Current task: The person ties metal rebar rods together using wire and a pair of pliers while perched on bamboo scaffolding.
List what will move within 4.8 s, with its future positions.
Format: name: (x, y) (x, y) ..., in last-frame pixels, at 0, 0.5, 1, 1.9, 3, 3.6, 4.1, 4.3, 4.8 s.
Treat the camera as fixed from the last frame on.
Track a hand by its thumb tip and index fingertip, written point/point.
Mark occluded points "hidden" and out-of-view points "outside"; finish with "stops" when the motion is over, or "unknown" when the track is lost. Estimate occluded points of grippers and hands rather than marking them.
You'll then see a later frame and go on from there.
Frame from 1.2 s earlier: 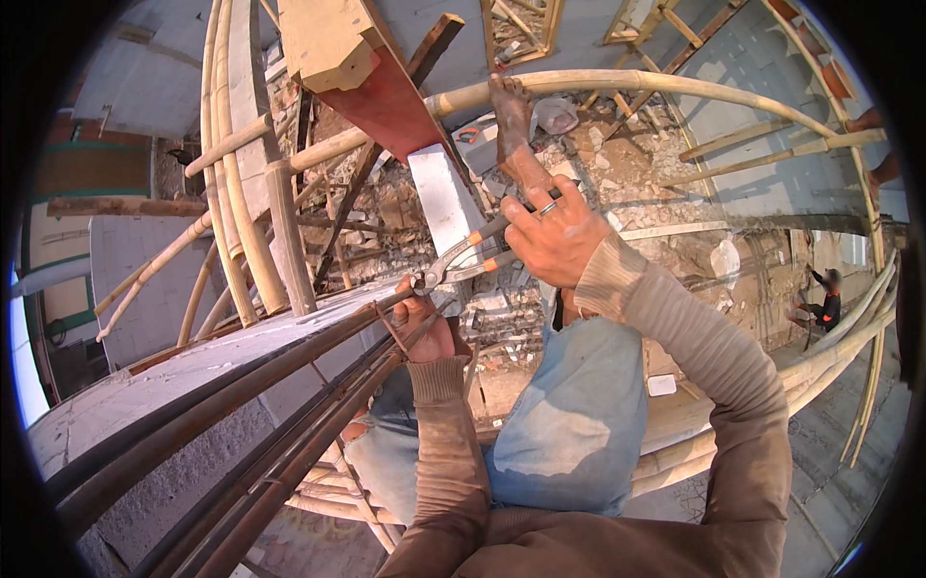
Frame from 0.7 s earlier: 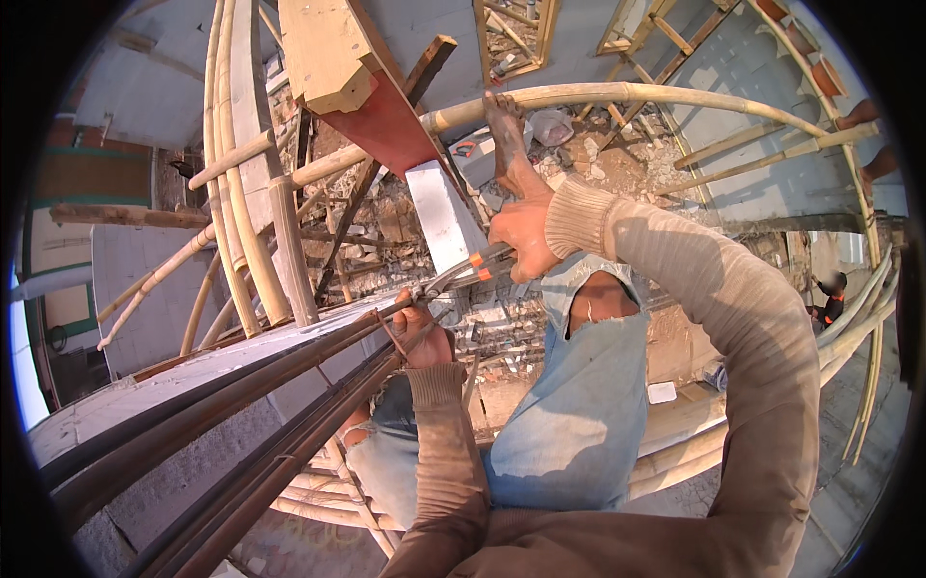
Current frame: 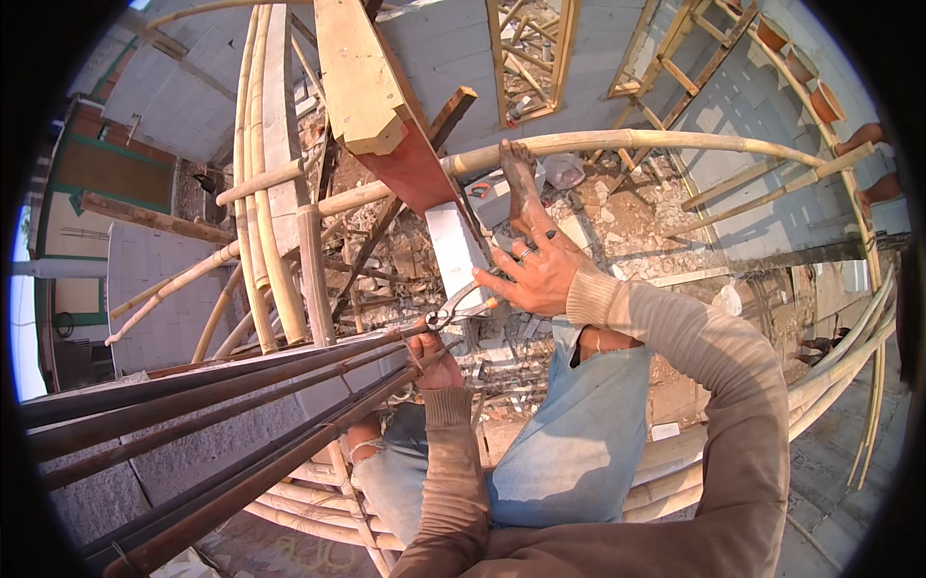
metal pliers with orange grips: (464, 301) (460, 309) (465, 308) (468, 309) (470, 313) (476, 307) (482, 313) (521, 278) (681, 442)
short piece of tie wire: (415, 354) (412, 357) (414, 356) (412, 357) (411, 358) (413, 342) (413, 342) (484, 329) (518, 447)
left hand: (417, 339)/(419, 322) (421, 341)/(416, 327) (423, 337)/(425, 316) (422, 341)/(421, 318) (424, 340)/(426, 319) (487, 334)/(486, 323) (478, 312)/(492, 309) (478, 316)/(496, 319) (537, 422)/(543, 410)
right hand: (510, 291)/(479, 268) (502, 316)/(512, 292) (502, 316)/(497, 284) (508, 319)/(508, 285) (525, 340)/(543, 320) (529, 288)/(518, 259) (535, 283)/(531, 274) (564, 261)/(564, 237) (661, 463)/(678, 465)

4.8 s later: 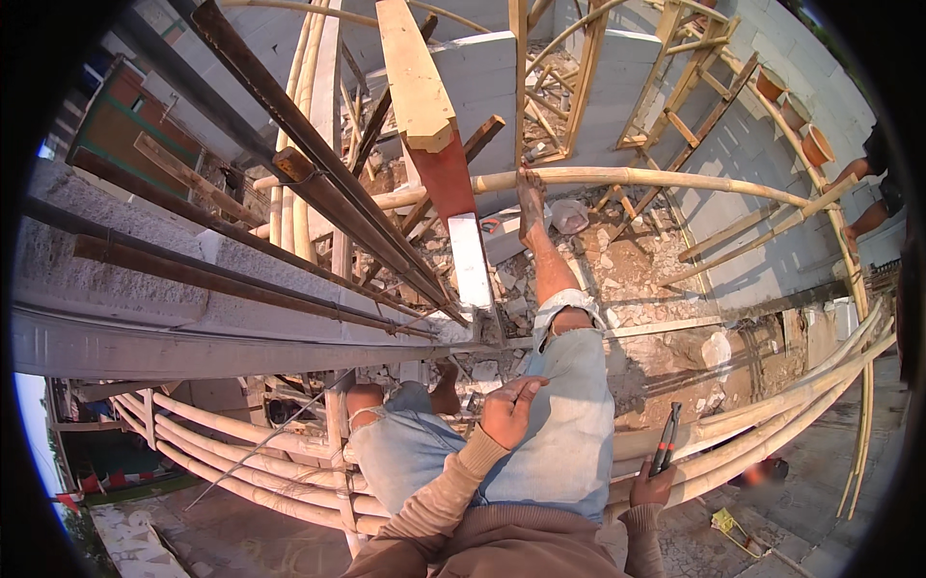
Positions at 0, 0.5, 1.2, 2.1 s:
metal pliers with orange grips: (667, 438) (646, 462) (616, 492) hidden
short piece of tie wire: (521, 390) (480, 397) (482, 419) (596, 263)
left hand: (536, 382)/(541, 378) (500, 381)/(515, 380) (517, 393)/(536, 411) (322, 226)/(328, 162)
right hand: (648, 460)/(664, 464) (624, 480)/(655, 476) (516, 377)/(515, 371) (572, 232)/(563, 215)

